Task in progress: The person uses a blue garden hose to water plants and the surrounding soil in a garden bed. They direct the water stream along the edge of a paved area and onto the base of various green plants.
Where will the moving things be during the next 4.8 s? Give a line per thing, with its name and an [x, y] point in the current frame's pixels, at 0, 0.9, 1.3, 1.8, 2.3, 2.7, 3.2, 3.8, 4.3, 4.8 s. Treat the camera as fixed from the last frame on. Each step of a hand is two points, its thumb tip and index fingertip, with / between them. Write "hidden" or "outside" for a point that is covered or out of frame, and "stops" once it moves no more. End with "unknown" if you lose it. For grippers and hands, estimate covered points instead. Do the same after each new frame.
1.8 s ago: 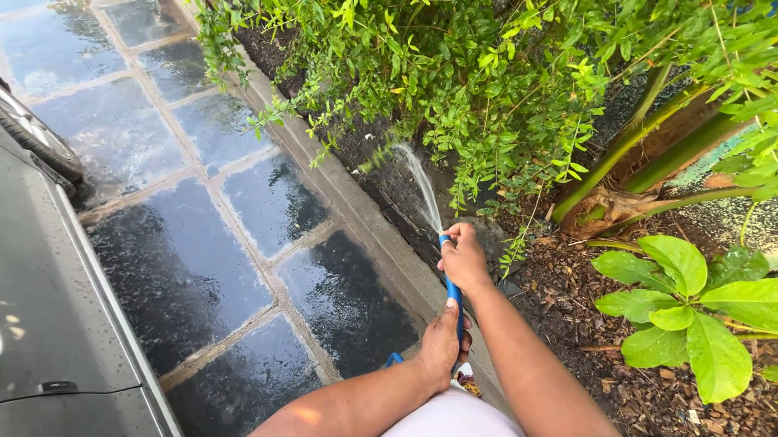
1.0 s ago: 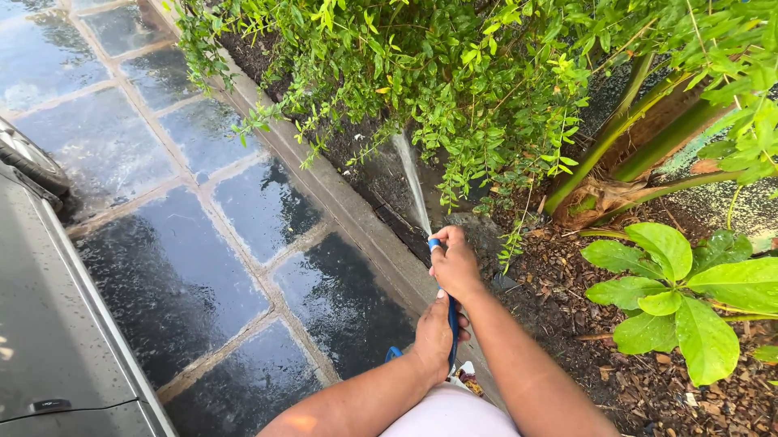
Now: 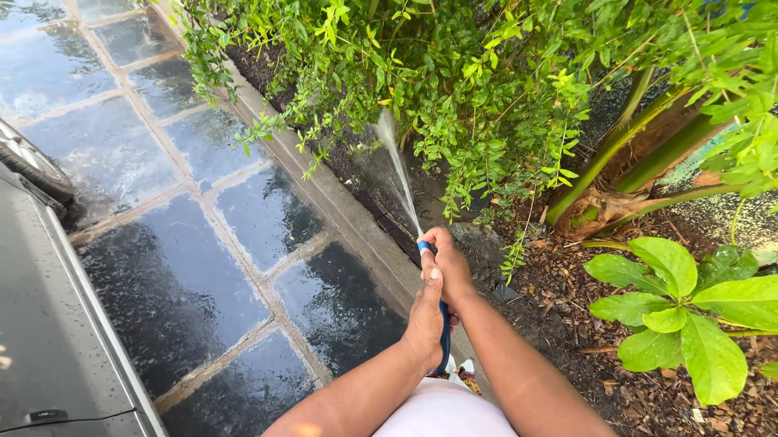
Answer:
blue garden hose: [440, 300] [479, 251] [456, 266] [479, 283] [494, 292] [471, 290] [464, 293] [461, 301] stops
left hand: [433, 272]/[447, 288] [485, 242]/[484, 237] [458, 260]/[463, 252] [486, 279]/[479, 278] [503, 284]/[493, 283] [476, 280]/[474, 284] [467, 279]/[469, 284] [463, 279]/[472, 296] stops
right hand: [423, 251]/[423, 240] [479, 200]/[489, 186] [451, 215]/[458, 202] [481, 237]/[493, 228] [498, 244]/[509, 235] [470, 243]/[478, 232] [460, 248]/[465, 238] [453, 255]/[458, 248] stops

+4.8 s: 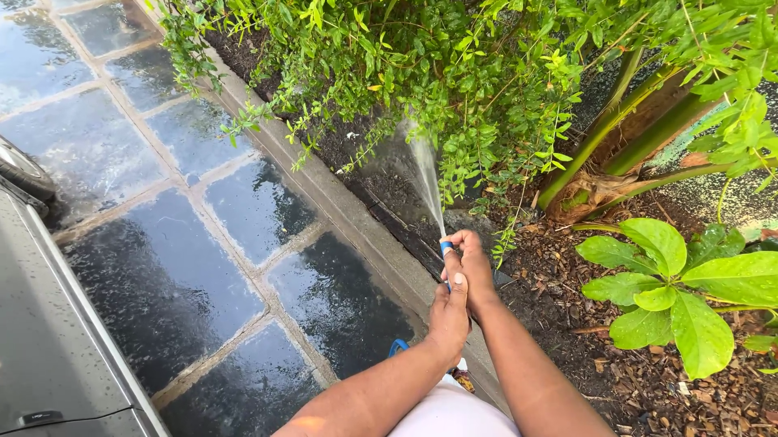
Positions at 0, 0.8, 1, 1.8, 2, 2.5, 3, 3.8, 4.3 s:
blue garden hose: [455, 294] [452, 297] [452, 295] [479, 281] [476, 285] [470, 289] stops
left hand: [458, 277]/[463, 289] [454, 276]/[462, 283] [454, 276]/[462, 284] [483, 268]/[488, 271] [480, 278]/[484, 279] [474, 279]/[478, 283] [472, 280]/[475, 280] [469, 281]/[474, 287] [474, 279]/[477, 286]
right hand: [446, 250]/[452, 241] [442, 250]/[447, 240] [443, 248]/[448, 238] [479, 232]/[490, 222] [476, 241]/[486, 230] [470, 244]/[480, 235] stops

